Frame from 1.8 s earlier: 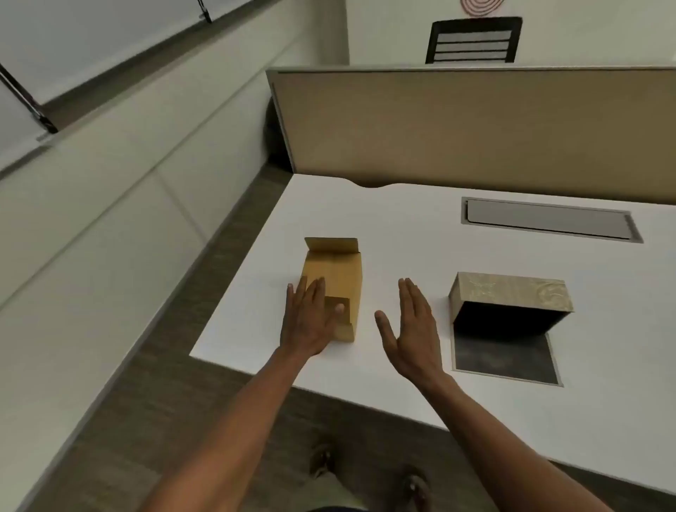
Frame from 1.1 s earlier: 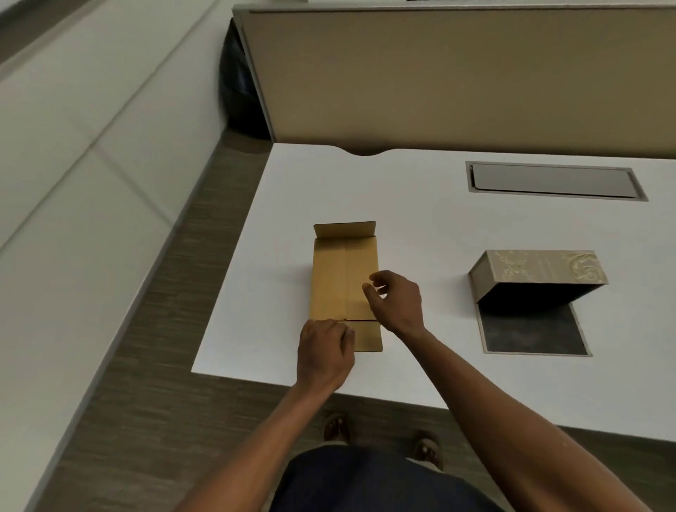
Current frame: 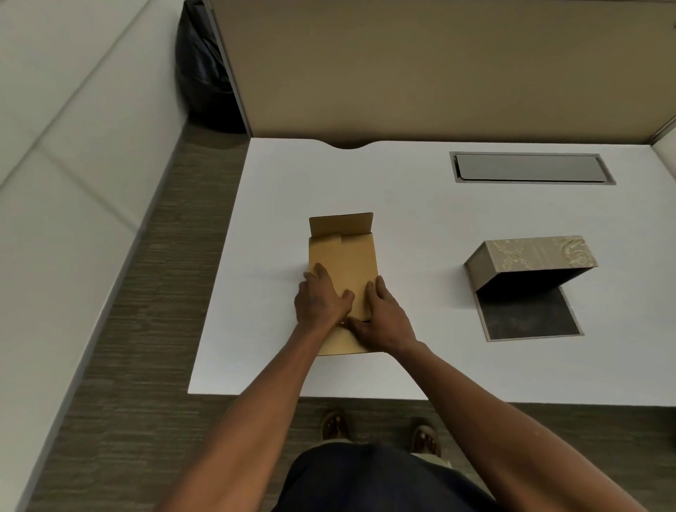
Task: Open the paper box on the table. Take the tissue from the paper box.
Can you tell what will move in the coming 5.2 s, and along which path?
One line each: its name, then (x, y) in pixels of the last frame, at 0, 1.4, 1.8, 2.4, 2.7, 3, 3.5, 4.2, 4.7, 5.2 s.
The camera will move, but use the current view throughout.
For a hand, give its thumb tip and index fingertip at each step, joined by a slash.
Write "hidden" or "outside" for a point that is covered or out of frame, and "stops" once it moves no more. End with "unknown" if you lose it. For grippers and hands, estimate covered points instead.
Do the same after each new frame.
left hand: (350, 290)/(316, 265) (306, 282)/(305, 259) (297, 283)/(291, 259) (292, 285)/(285, 261) (290, 287)/(283, 265) (289, 288)/(283, 266) (288, 291)/(281, 268) (287, 292)/(281, 269) (289, 291)/(284, 269) (289, 285)/(280, 261)
right hand: (340, 317)/(371, 279) (416, 279)/(416, 270) (356, 278)/(359, 254) (341, 279)/(355, 291) (331, 277)/(349, 289) (334, 273)/(348, 286) (326, 283)/(340, 289) (326, 280)/(338, 287) (329, 279)/(348, 281) (326, 265)/(334, 272)

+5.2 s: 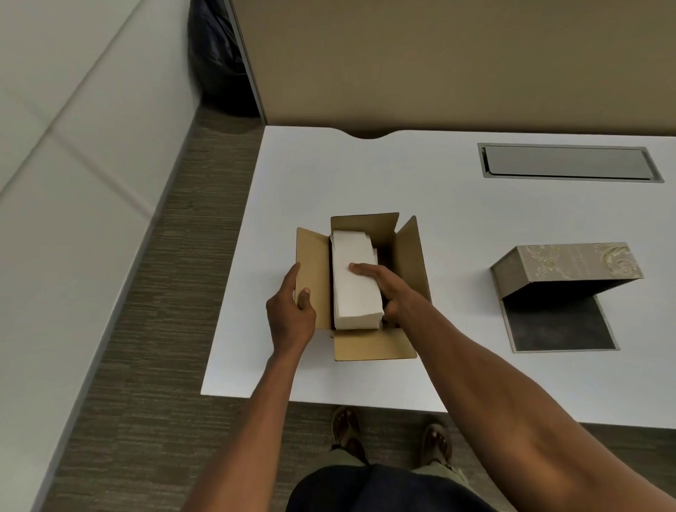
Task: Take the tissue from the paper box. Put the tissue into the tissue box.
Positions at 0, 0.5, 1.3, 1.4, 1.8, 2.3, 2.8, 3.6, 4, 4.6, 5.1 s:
brown cardboard box: (364, 288) (361, 290) (349, 283) stops
stack of white tissues: (355, 280) (365, 274) (435, 281) (457, 285) (533, 312) (610, 376) (663, 394) (662, 336) (657, 328) (650, 318) (619, 314)
left hand: (306, 291)/(296, 265) (310, 289)/(297, 263) (427, 300)/(406, 258) (446, 310)/(421, 262) (496, 324)/(484, 281) (541, 362)/(543, 329) (598, 380)/(594, 351) (589, 319)/(557, 328) (591, 308)/(562, 311) (579, 300)/(569, 305) (541, 296)/(536, 301)
right hand: (345, 271)/(352, 277) (358, 260)/(360, 268) (420, 268)/(413, 261) (441, 274)/(433, 267) (515, 298)/(502, 295) (603, 350)/(565, 352) (655, 365)/(615, 368) (657, 328)/(632, 334) (645, 324)/(615, 325) (635, 314)/(607, 315) (624, 311)/(612, 314)

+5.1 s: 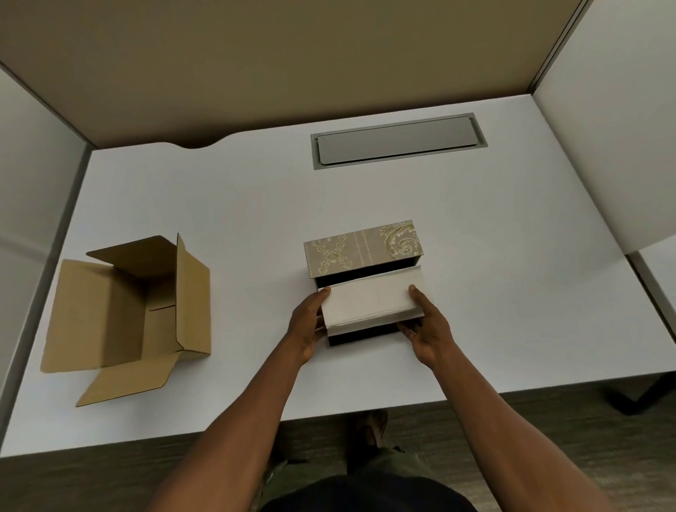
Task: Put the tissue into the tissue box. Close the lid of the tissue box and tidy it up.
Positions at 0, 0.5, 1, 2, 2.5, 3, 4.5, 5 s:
stack of white tissues: (372, 301) (369, 295) (369, 291) (366, 290) (376, 284) (375, 287) (379, 270) (379, 270)
left hand: (329, 290)/(333, 295) (326, 288)/(327, 294) (327, 281)/(325, 289) (317, 283)/(305, 282) (366, 303)/(349, 234) (361, 290)/(354, 237) (352, 295)/(355, 237) (351, 282)/(354, 232)
right hand: (406, 291)/(407, 294) (403, 276)/(408, 291) (406, 272)/(413, 288) (411, 272)/(412, 290) (402, 276)/(418, 298) (405, 271)/(414, 298) (415, 274)/(414, 273) (416, 276)/(416, 268)

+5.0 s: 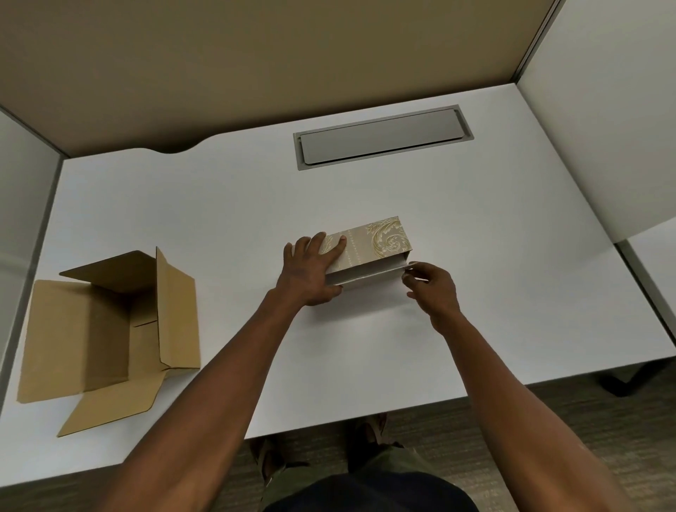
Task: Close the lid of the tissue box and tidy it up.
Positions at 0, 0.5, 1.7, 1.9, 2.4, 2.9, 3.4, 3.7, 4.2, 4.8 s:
beige patterned tissue box: (358, 254) (358, 257) (359, 258) (358, 259) (357, 272) (358, 273) (358, 277) (361, 286) (365, 268) (371, 283)
left hand: (341, 288)/(342, 236) (342, 295)/(342, 239) (339, 282)/(342, 237) (338, 277)/(342, 235) (339, 271)/(345, 239) (335, 285)/(342, 239) (330, 280)/(313, 250) (328, 272)/(320, 268) (331, 301)/(309, 256) (324, 277)/(313, 272)
right hand: (407, 278)/(407, 269) (397, 279)/(407, 271) (397, 272)/(408, 270) (394, 269)/(411, 264) (388, 289)/(398, 226) (388, 286)/(396, 229) (390, 289)/(399, 236) (391, 288)/(404, 247) (398, 295)/(412, 242) (416, 304)/(423, 263)

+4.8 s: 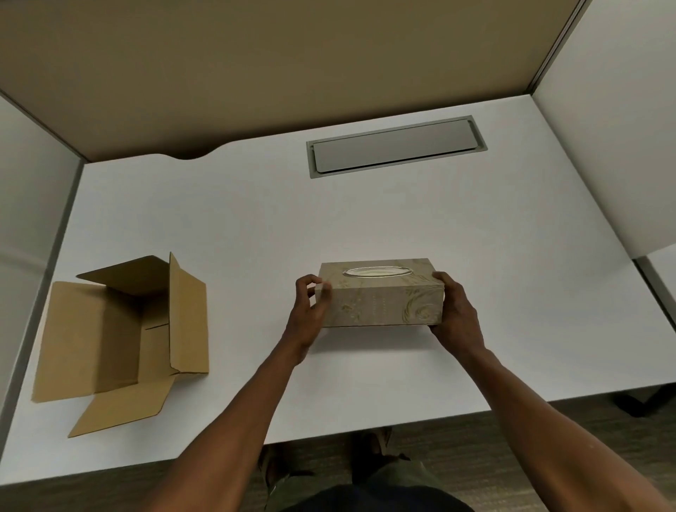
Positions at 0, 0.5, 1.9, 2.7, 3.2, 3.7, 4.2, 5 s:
stack of white tissues: (377, 271) (376, 290) (376, 302) stops
left hand: (334, 287)/(323, 281) (325, 309)/(321, 294) (362, 301)/(340, 267) (368, 297)/(345, 271) (372, 300)/(349, 272) (367, 293)/(353, 275) stops
right hand: (426, 316)/(434, 275) (412, 316)/(426, 292) (405, 294)/(432, 272) (390, 298)/(415, 266) (386, 304)/(411, 266) (390, 299)/(405, 269) (392, 300)/(401, 275) (385, 298)/(395, 274)

